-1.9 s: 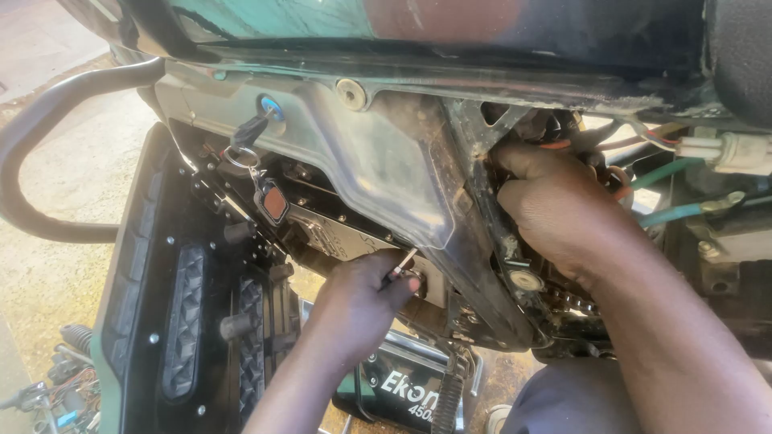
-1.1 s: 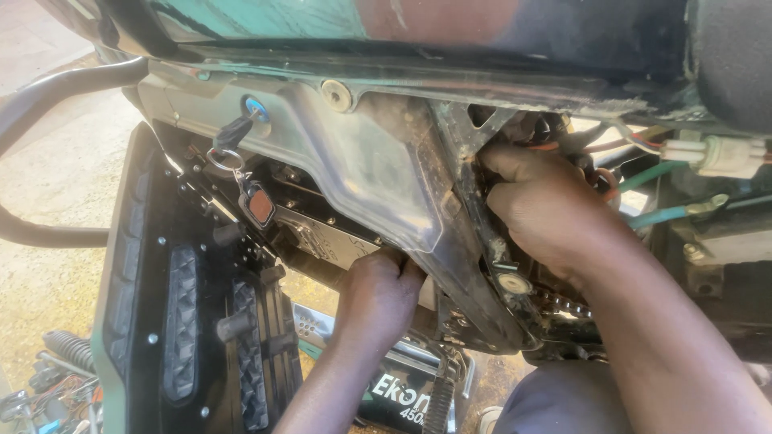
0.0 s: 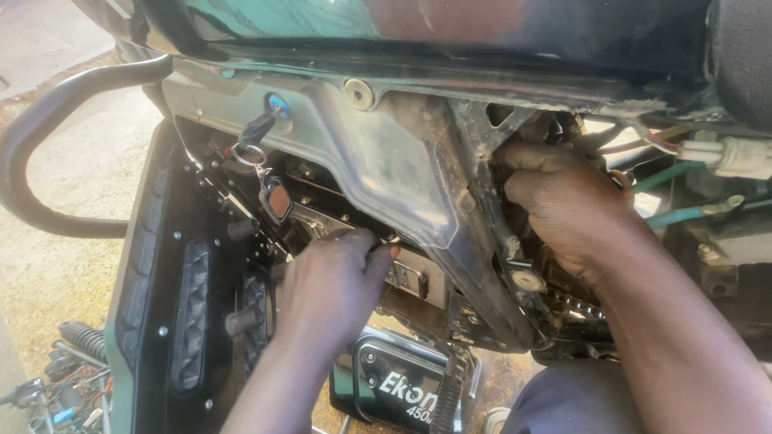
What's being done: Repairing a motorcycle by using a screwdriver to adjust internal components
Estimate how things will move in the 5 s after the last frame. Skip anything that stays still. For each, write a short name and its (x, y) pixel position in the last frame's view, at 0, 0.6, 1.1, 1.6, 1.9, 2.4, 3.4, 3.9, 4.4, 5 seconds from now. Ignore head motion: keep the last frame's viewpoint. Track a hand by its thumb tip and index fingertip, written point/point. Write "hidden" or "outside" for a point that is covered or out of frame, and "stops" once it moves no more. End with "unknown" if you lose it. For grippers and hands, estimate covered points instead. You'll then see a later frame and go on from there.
screwdriver with red and black handle: (388, 244) (312, 258) (368, 250) (383, 239) (376, 241) (373, 244) (366, 250) (369, 249) (361, 254) (361, 249)
left hand: (391, 248)/(363, 284) (318, 266)/(310, 301) (371, 255)/(361, 266) (358, 262)/(357, 263) (373, 251)/(349, 267) (366, 276)/(368, 270) (377, 270)/(373, 224) (364, 247)/(373, 248) (373, 272)/(363, 276) (381, 269)/(363, 261)
right hand: (510, 188)/(488, 154) (511, 191)/(476, 171) (510, 189)/(481, 166) (502, 181)/(490, 159) (498, 185)/(483, 159) (509, 185)/(494, 194) (512, 187)/(494, 195) (510, 190)/(499, 195) (509, 175)/(517, 201) (516, 183)/(479, 164)

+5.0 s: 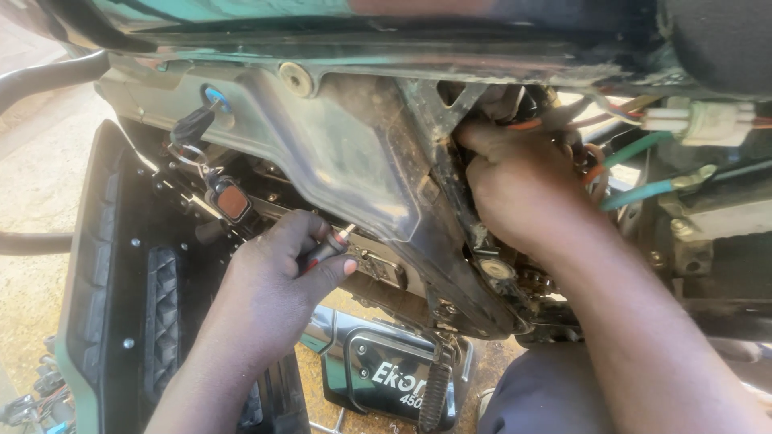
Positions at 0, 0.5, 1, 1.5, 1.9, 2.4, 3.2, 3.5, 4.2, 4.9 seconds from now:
screwdriver with red and black handle: (327, 247) (316, 244) (318, 247) (326, 249) (326, 243) (333, 243) (328, 241) (338, 238) (336, 238) (338, 230)
left hand: (349, 268)/(331, 260) (331, 273)/(309, 239) (325, 274)/(307, 234) (305, 236)/(320, 264) (316, 232)/(336, 236) (328, 236)/(340, 243) (351, 256)/(322, 241) (333, 243)/(342, 237) (322, 235)/(322, 255) (326, 229)/(329, 239)
right hand: (484, 167)/(447, 148) (487, 171)/(454, 171) (481, 174)/(440, 161) (485, 173)/(450, 149) (484, 174)/(444, 159) (490, 178)/(448, 175) (485, 171)/(447, 164) (488, 176)/(445, 150) stops

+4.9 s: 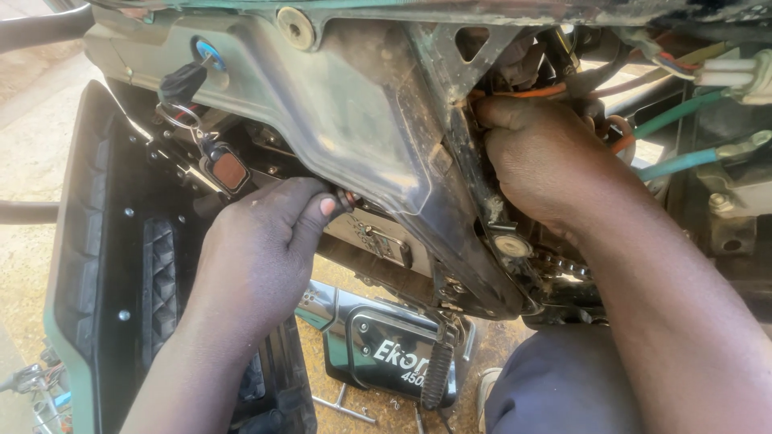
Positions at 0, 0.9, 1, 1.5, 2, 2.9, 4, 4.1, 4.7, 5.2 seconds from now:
left hand: (329, 201)/(331, 213) (346, 220)/(331, 213) (345, 221)/(317, 232) (346, 218)/(328, 226) (360, 213)/(317, 224) (360, 215)/(318, 216) stops
right hand: (500, 140)/(459, 119) (510, 143)/(462, 129) (506, 144)/(459, 127) (509, 147)/(464, 135) (514, 144)/(460, 133) (512, 142)/(464, 132) (513, 142)/(465, 125) (512, 142)/(464, 125) (509, 136)/(471, 117) (516, 140)/(470, 128)

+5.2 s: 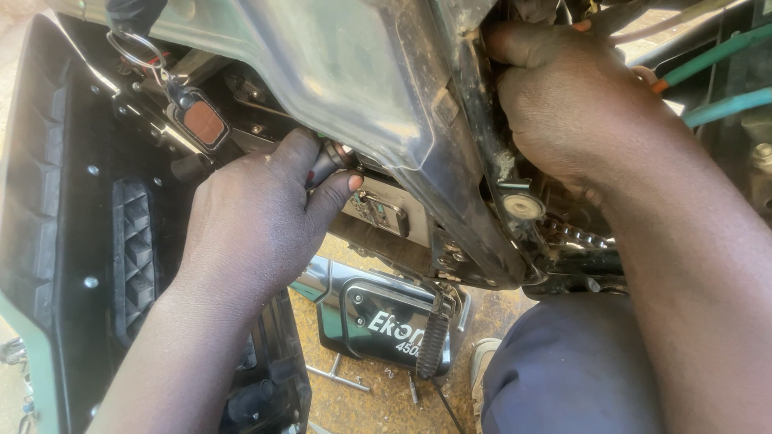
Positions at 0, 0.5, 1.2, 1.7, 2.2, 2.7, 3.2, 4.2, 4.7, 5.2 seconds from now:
screwdriver with red and black handle: (327, 162) (327, 161) (328, 159) (327, 159) (328, 157) (327, 158) (327, 156) (320, 159) (338, 159) (346, 157)
left hand: (349, 178)/(306, 174) (349, 181)/(304, 177) (345, 184)/(305, 168) (344, 184)/(303, 173) (343, 183)/(302, 173) (344, 184)/(302, 170) (348, 184)/(304, 175) (350, 162)/(332, 157) (334, 157)/(305, 213) (334, 147)/(309, 179)
right hand: (528, 87)/(475, 76) (527, 87)/(472, 63) (521, 101)/(459, 80) (531, 101)/(459, 88) (526, 108)/(455, 87) (532, 112)/(457, 94) (522, 103)/(448, 74) (523, 93)/(471, 71) (517, 97)/(463, 73) (515, 81)/(483, 36)

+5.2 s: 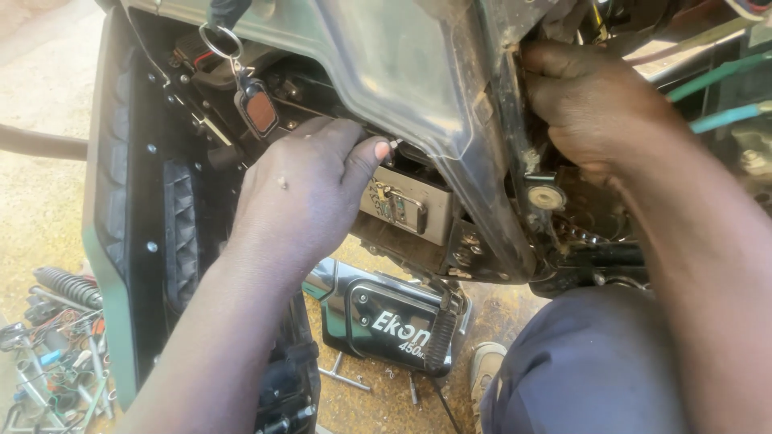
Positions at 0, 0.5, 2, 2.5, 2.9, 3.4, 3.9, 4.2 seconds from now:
screwdriver with red and black handle: (388, 149) (352, 146) (371, 144) (371, 203) (376, 194) (375, 223) (375, 226) hidden
left hand: (382, 138)/(351, 168) (376, 143)/(349, 164) (386, 171)/(384, 109) (427, 156)/(408, 121) (395, 154)/(399, 137) (398, 149)/(403, 129) (401, 145)/(410, 123) (401, 148)/(406, 119)
right hand: (540, 93)/(511, 53) (530, 79)/(517, 69) outside outside (532, 49)/(536, 39) (547, 81)/(537, 73) (527, 71)/(568, 34) (530, 85)/(519, 87)

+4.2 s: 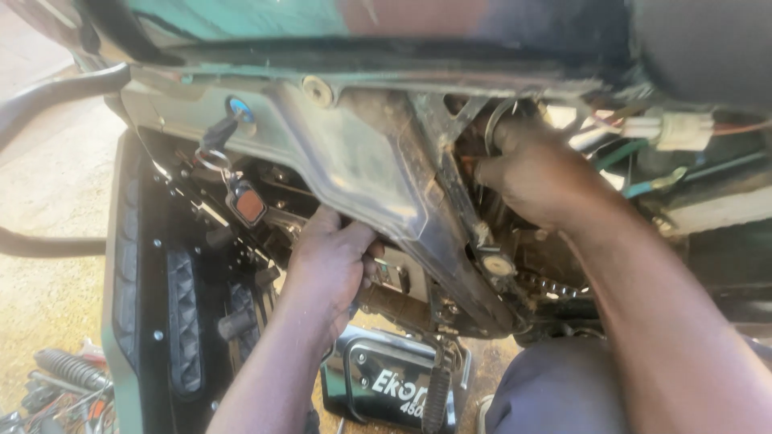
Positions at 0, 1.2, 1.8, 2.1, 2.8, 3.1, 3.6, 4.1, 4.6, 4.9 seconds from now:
left hand: (375, 230)/(379, 201) (379, 218)/(387, 214) (375, 226)/(380, 209) (375, 229)/(387, 212) (374, 217)/(388, 219) (371, 223)/(388, 205) (371, 223)/(386, 223) (373, 220)/(387, 199) (374, 218)/(392, 210) (372, 219)/(374, 190)
right hand: (479, 171)/(472, 170) (497, 145)/(496, 132) (485, 132)/(456, 140) (486, 130)/(483, 147) (451, 97)/(450, 87) (467, 94)/(478, 112) (464, 123)/(467, 126) (473, 127)/(485, 98) (497, 126)/(521, 102) (524, 116)/(541, 105)

